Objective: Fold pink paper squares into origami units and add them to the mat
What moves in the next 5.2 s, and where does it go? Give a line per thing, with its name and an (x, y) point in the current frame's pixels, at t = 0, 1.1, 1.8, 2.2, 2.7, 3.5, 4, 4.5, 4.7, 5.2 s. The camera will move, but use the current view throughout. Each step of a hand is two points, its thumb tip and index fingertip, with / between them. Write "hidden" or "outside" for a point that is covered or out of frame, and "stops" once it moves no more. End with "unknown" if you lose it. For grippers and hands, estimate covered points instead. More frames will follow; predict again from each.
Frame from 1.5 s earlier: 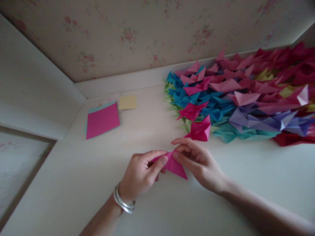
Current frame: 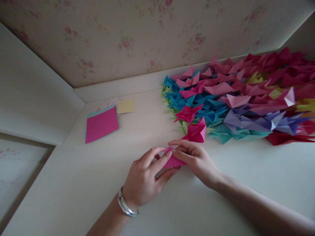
pink origami boat: (171, 159) (168, 160) (165, 160) (164, 164) (161, 160) (166, 162) (171, 164) (172, 171) (170, 168) (166, 162)
left hand: (172, 169)/(174, 154) (176, 173)/(177, 154) (165, 166)/(173, 151) (163, 167)/(170, 151) (167, 163)/(170, 151) (171, 168)/(173, 149) (167, 156)/(171, 150) (168, 159)/(168, 154) (166, 158)/(165, 155) (163, 155)/(159, 145)
right hand: (171, 149)/(167, 147) (170, 164)/(162, 146) (169, 170)/(161, 152) (170, 172)/(161, 158) (170, 168)/(160, 157) (174, 164)/(167, 161) (175, 161)/(169, 162) (175, 163)/(170, 165) (176, 163)/(165, 159) (167, 156)/(165, 156)

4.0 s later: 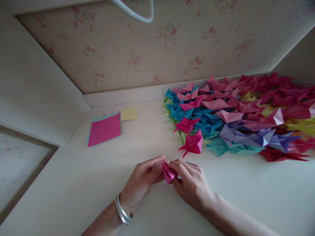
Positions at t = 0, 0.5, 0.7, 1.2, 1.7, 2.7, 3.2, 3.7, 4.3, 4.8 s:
pink origami boat: (168, 172) (169, 179) (167, 176) (163, 170) (165, 166) (164, 166) (164, 167) (166, 171) (165, 177) (167, 168)
left hand: (165, 164)/(169, 158) (165, 166)/(166, 162) (164, 165)/(163, 163) (161, 162)/(158, 153) (158, 164)/(163, 160) (157, 164)/(161, 158) (158, 163)/(162, 154) (163, 167)/(169, 159) (163, 166)/(164, 161) (161, 166)/(166, 158)
right hand: (172, 169)/(167, 170) (172, 171)/(167, 173) (173, 171)/(163, 167) (164, 164)/(163, 164) (169, 158)/(169, 160) (169, 165)/(165, 165) (168, 160)/(166, 161) (166, 161)/(163, 162) (163, 166)/(159, 166) (168, 159)/(166, 158)

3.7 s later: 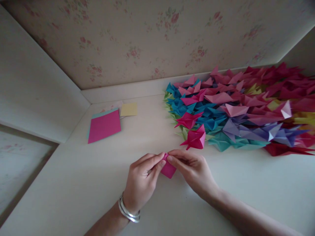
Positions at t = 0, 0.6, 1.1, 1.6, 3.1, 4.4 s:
pink origami boat: (168, 167) (167, 173) (169, 164) (165, 162) stops
left hand: (164, 163)/(170, 154) (165, 162)/(166, 157) (163, 162)/(168, 153) (161, 162)/(168, 160) (164, 164)/(165, 158) (162, 160)/(166, 158)
right hand: (168, 157)/(164, 157) (164, 162)/(161, 161) (170, 155)/(168, 154) (172, 157)/(176, 174) (172, 160)/(164, 164) (171, 165)/(165, 167)

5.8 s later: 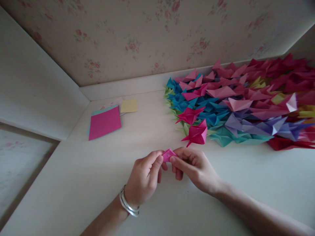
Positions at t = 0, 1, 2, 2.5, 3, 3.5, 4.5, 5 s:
pink origami boat: (168, 156) (164, 152) (168, 158) (168, 157) (168, 155) (170, 156) (165, 146) (165, 143)
left hand: (163, 158)/(167, 166) (160, 153)/(164, 151) (165, 156)/(170, 156) (163, 152)/(165, 159) (160, 151)/(160, 150) (165, 156)/(166, 160) (154, 147)/(155, 148) (155, 147)/(156, 150)
right hand: (168, 156)/(171, 167) (171, 151)/(166, 163) (171, 156)/(167, 157) (175, 149)/(173, 155) (176, 149)/(172, 152) (179, 145)/(177, 151) stops

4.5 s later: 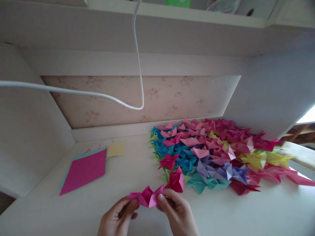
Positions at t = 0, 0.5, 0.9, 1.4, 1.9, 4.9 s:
left hand: (137, 199)/(138, 199) (137, 198)/(138, 203) (138, 199)/(140, 203) (141, 200)/(144, 198) (139, 201)/(142, 206) unknown
right hand: (158, 194)/(156, 200) (159, 195)/(157, 201) (161, 192)/(158, 196) (165, 193)/(162, 199) (163, 197)/(161, 202) unknown

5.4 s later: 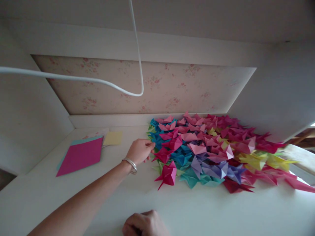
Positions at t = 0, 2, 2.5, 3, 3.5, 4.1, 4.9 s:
pink paper square: (82, 156) (84, 153) (83, 150) (109, 175) (135, 183) (141, 188) (144, 178)
left hand: (154, 147)/(153, 146) (83, 167)/(90, 157) (83, 155)/(86, 158) (90, 152)/(85, 136) (116, 165)/(117, 161) (120, 186)/(123, 181) (131, 192)/(125, 177)

